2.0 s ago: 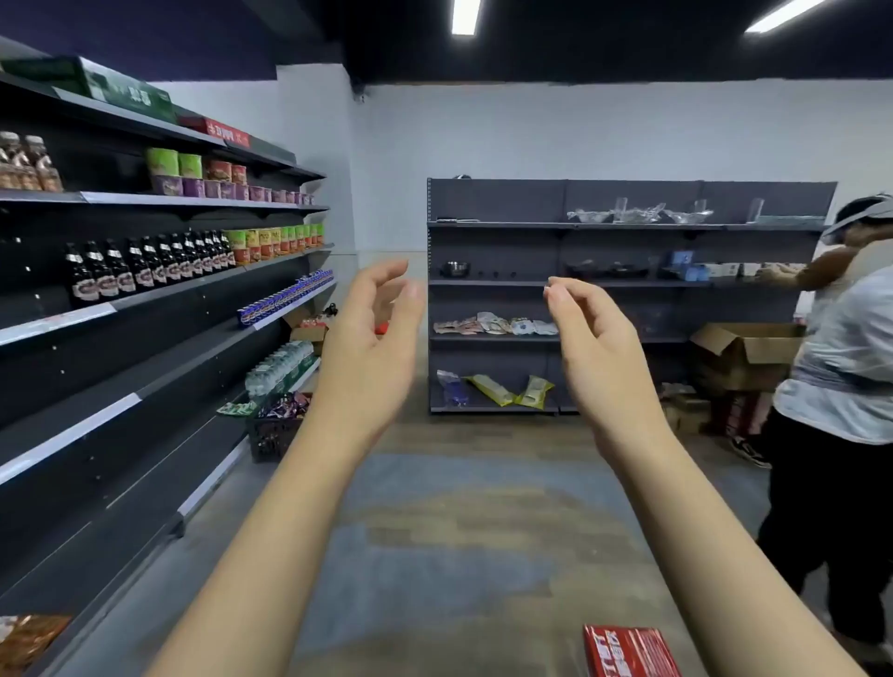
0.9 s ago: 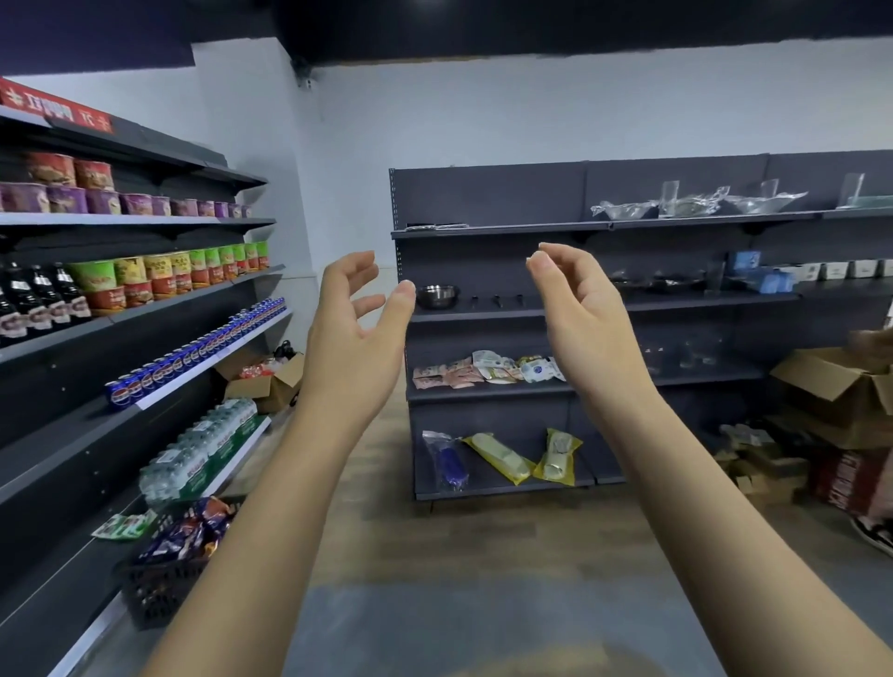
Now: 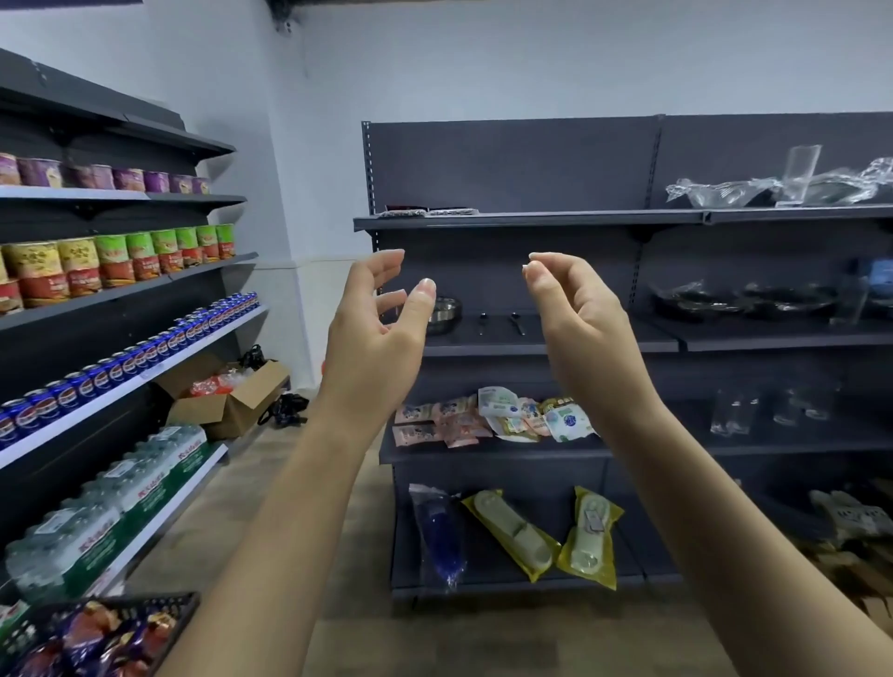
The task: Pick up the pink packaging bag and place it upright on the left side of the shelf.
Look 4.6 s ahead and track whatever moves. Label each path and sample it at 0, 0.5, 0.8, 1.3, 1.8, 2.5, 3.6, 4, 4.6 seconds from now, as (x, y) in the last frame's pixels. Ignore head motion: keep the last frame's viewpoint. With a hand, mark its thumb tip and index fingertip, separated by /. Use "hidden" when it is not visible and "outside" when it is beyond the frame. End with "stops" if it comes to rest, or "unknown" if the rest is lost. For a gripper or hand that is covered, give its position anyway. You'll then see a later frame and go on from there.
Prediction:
left hand: (426, 276)/(412, 246) (419, 215)/(413, 202) (428, 225)/(422, 212) (448, 227)/(444, 216) (446, 238)/(441, 226) (425, 330)/(422, 319) (421, 392)/(418, 383) (419, 382)/(416, 374) (427, 422)/(426, 414)
right hand: (533, 265)/(520, 255) (458, 216)/(458, 210) (458, 222)/(457, 217) (473, 219)/(471, 216) (466, 227)/(461, 225) (445, 321)/(440, 316) (433, 388)/(428, 386) (426, 377)/(422, 375) (433, 389)/(429, 389)

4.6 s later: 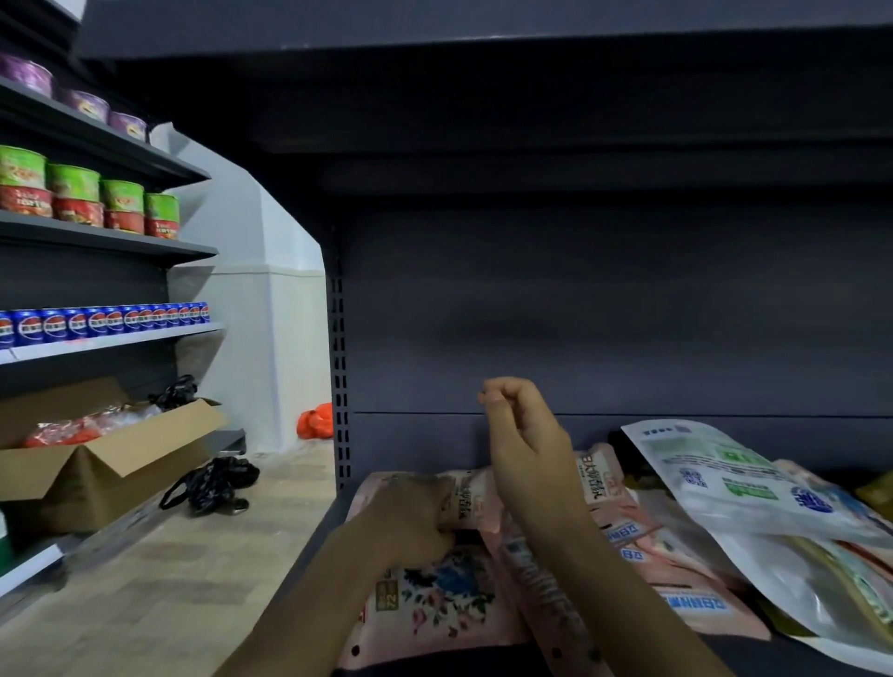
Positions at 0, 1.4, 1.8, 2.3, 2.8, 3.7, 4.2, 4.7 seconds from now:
pink floral detergent pouch: (426, 500) (456, 397) (420, 383) (394, 420) (396, 430) (388, 432) (338, 439) (338, 439)
pink floral detergent pouch: (435, 603) (435, 603) (435, 603) (435, 603) (435, 603) (435, 603) (413, 598) (391, 513)
left hand: (457, 532)/(453, 501) (430, 382)/(409, 364) (411, 436)/(416, 425) (393, 464)/(385, 457) (387, 471)/(374, 438) (395, 476)/(392, 485) (415, 573)/(379, 574) (413, 475)/(399, 453)
right hand: (493, 387)/(476, 389) (441, 433)/(434, 408) (430, 420)/(421, 419) (422, 475)/(440, 454) (420, 477)/(444, 463) (446, 473)/(452, 459) (447, 458)/(453, 447) (399, 521)/(399, 397)

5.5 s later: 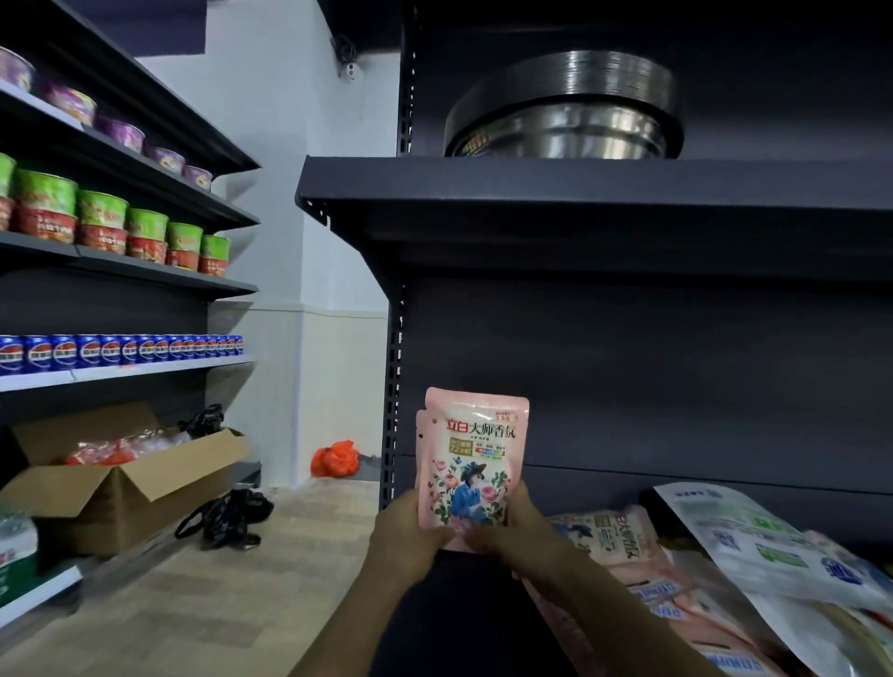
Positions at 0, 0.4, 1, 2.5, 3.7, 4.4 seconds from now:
pink floral detergent pouch: (473, 468) (460, 481) (458, 487) stops
pink floral detergent pouch: (603, 537) (603, 537) (603, 537) (589, 554) (643, 472) (482, 501)
left hand: (451, 530)/(443, 506) (448, 525)/(432, 509) (439, 535)/(421, 508) (566, 566)/(552, 527) (613, 477)/(623, 473) (461, 557)/(454, 524)
right hand: (459, 535)/(478, 489) (460, 531)/(485, 511) (465, 533)/(488, 526) (593, 520)/(574, 510) (588, 502)/(594, 467) (482, 528)/(486, 521)

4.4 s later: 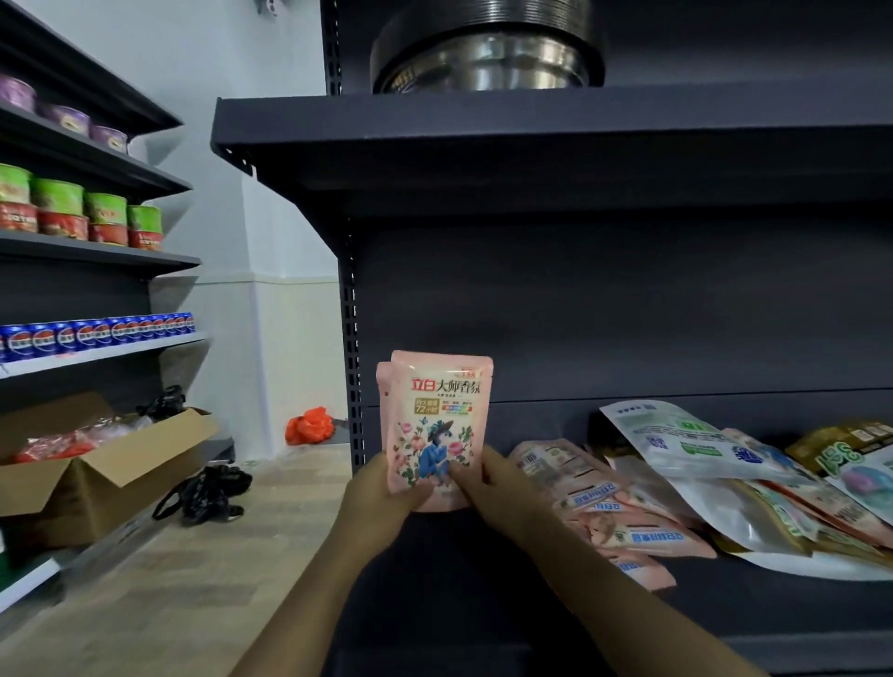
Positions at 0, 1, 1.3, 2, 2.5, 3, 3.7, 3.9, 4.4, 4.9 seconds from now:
pink floral detergent pouch: (438, 430) (421, 441) (421, 442) (413, 434) stops
pink floral detergent pouch: (565, 477) (565, 477) (565, 477) (561, 480) (578, 440) (562, 416) (479, 413) (442, 440) (415, 467) (417, 471)
left hand: (429, 486)/(421, 460) (409, 486)/(394, 472) (398, 487)/(391, 470) (568, 492)/(554, 472) (538, 433)/(543, 436) (517, 323)/(520, 314) (477, 471)/(473, 441) (453, 500)/(426, 448) (425, 512)/(399, 474) (412, 509)/(395, 466)
right hand: (446, 459)/(450, 454) (459, 481)/(463, 475) (460, 484)/(460, 478) (545, 408)/(542, 395) (608, 389)/(604, 373) (542, 448)/(538, 414) (475, 435)/(469, 423) (443, 493)/(462, 446) (429, 528)/(456, 498) (430, 535)/(459, 501)

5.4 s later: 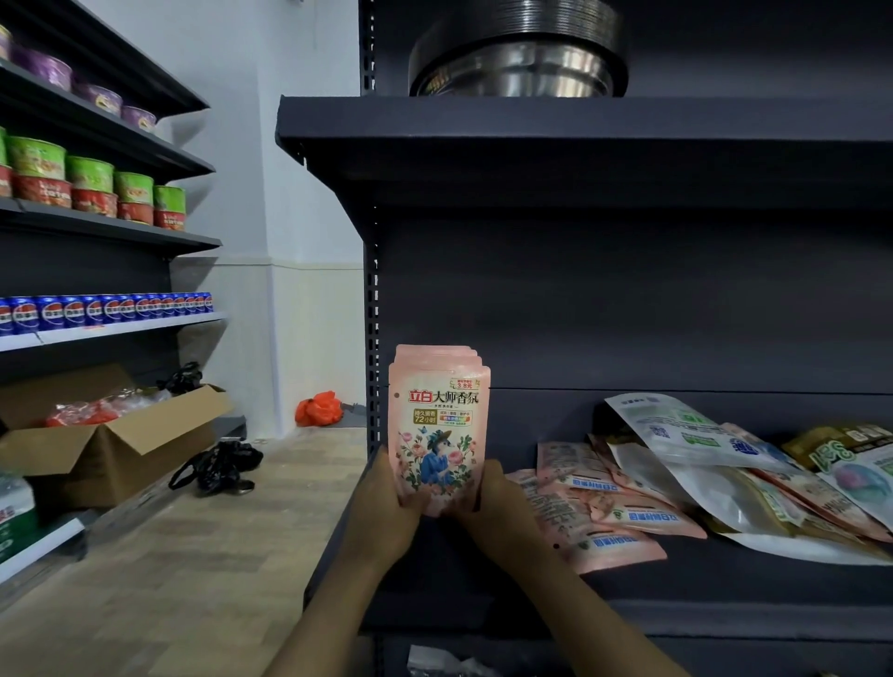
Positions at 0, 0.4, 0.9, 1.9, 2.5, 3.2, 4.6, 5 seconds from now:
pink floral detergent pouch: (438, 440) (440, 379) stops
pink floral detergent pouch: (593, 537) (593, 537) (574, 517) (525, 428) (477, 441) (438, 466) stops
pink floral detergent pouch: (575, 469) (575, 469) (575, 469) (575, 469) (575, 469) (575, 469) (575, 469) (592, 464)
left hand: (431, 483)/(414, 444) (476, 455)/(470, 438) (591, 549)/(585, 528) (495, 322)/(502, 354) (458, 507)/(461, 484) (420, 545)/(418, 518) (575, 409)/(578, 388) (589, 494)/(591, 454)
right hand: (444, 495)/(470, 474) (513, 471)/(510, 455) (599, 431)/(584, 419) (521, 479)/(509, 452) (474, 487)/(460, 466) (440, 546)/(436, 496) (595, 438)/(571, 427) (621, 446)/(589, 426)

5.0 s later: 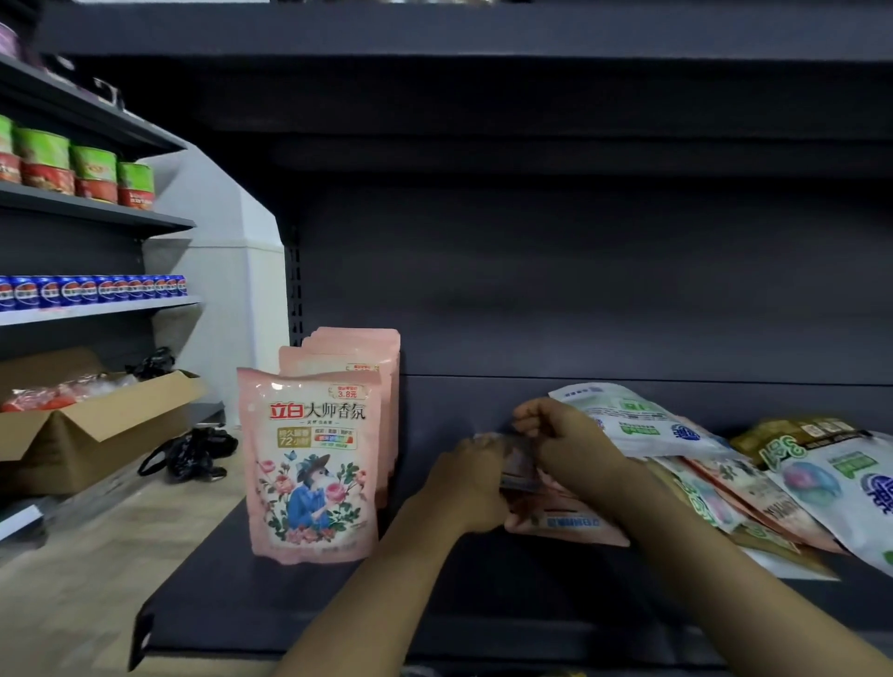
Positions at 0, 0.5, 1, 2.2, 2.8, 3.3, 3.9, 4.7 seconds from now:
pink floral detergent pouch: (508, 461) (515, 424) (521, 389) (478, 376) (487, 380) (483, 362) stops
pink floral detergent pouch: (565, 516) (565, 516) (565, 516) (565, 516) (565, 516) (565, 516) (544, 410) (549, 373)
left hand: (504, 493)/(515, 449) (496, 406)/(501, 397) (507, 330)/(474, 317) (470, 426)/(463, 410) (469, 444)/(444, 415) (496, 443)/(487, 442) (512, 375)/(521, 370) (536, 426)/(530, 406)
right hand: (542, 441)/(512, 418) (530, 399)/(544, 367) (523, 421)/(543, 383) (492, 420)/(508, 387) (498, 433)/(524, 399) (538, 402)/(530, 399) (585, 362)/(573, 370) (556, 387)/(555, 370)

